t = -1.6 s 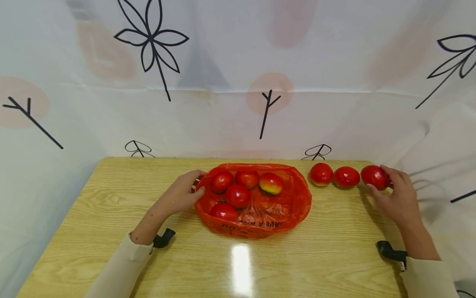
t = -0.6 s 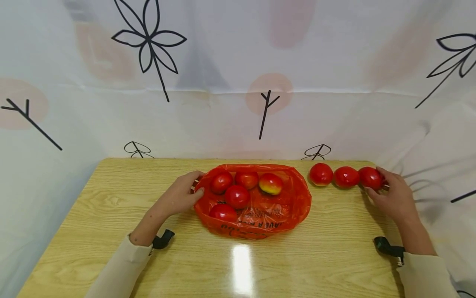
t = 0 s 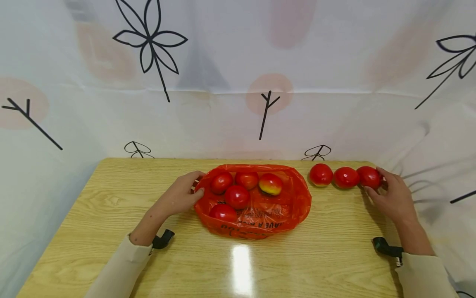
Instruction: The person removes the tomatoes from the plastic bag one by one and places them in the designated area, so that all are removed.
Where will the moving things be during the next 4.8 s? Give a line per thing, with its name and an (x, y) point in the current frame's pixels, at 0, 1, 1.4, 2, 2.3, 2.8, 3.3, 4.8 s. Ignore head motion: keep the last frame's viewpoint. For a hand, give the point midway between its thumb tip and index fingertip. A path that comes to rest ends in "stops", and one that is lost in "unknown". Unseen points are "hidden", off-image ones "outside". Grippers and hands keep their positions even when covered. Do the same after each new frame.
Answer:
right hand: (381, 179) (369, 169) (353, 171) (337, 173) (327, 175) (315, 179) (305, 184) (280, 186)

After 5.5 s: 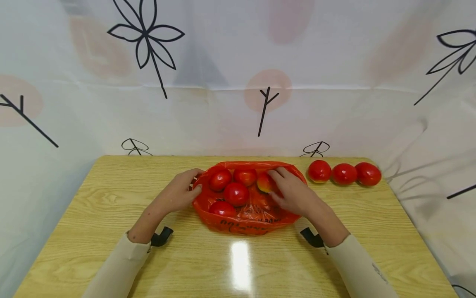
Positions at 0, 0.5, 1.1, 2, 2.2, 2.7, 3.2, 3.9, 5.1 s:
red tomato with a yellow patch: (266, 182) (265, 186) (265, 188) (267, 192) (267, 192) (270, 190) (276, 189) (289, 185) (308, 183)
right hand: (275, 183) (272, 187) (270, 188) (272, 194) (273, 194) (274, 192) (280, 190) (291, 188) (314, 183)

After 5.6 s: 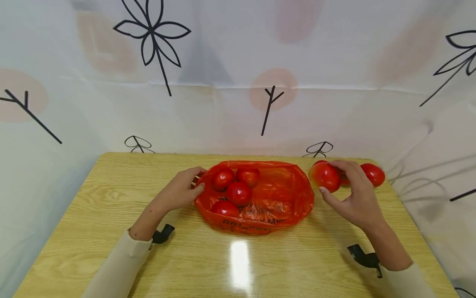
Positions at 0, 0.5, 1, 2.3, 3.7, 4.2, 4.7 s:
red tomato with a yellow patch: (326, 177) (334, 178) (336, 182) (329, 188) stops
right hand: (332, 178) (342, 180) (343, 184) (334, 191) (332, 194) (333, 192) (331, 187)

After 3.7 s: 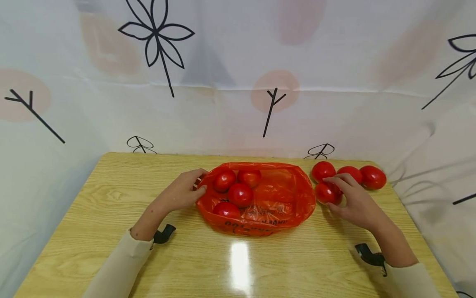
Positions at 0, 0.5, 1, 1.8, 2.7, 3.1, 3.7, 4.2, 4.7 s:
right hand: (334, 196) (334, 194) (333, 189) (313, 186) (289, 190) (280, 192) (270, 199) (262, 205) (257, 207)

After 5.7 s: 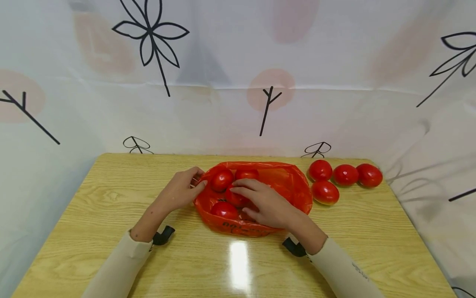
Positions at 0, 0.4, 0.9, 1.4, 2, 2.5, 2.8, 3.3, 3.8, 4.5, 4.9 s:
red tomato with a yellow patch: (237, 196) (239, 199) (240, 200) (241, 198) (243, 197) (247, 195) (251, 194) (256, 193) (262, 193) (270, 192) (278, 190)
right hand: (244, 202) (245, 204) (246, 203) (247, 200) (249, 200) (253, 197) (255, 197) (261, 196) (265, 197) (277, 194) (284, 193)

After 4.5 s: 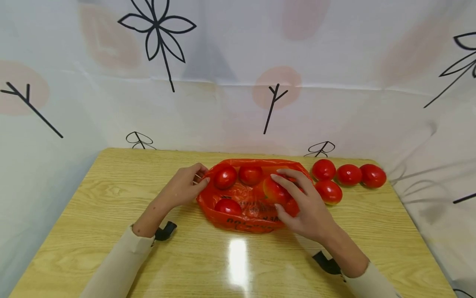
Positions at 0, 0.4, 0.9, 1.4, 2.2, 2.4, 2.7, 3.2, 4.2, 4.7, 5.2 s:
red tomato with a yellow patch: (274, 190) (282, 189) (291, 190) (303, 192) (319, 185) (324, 183) (329, 186) (338, 187) (351, 184) (356, 184) (359, 186)
right hand: (281, 192) (288, 191) (296, 193) (308, 194) (323, 187) (328, 185) (333, 188) (341, 189) (356, 186) (362, 185) (364, 186)

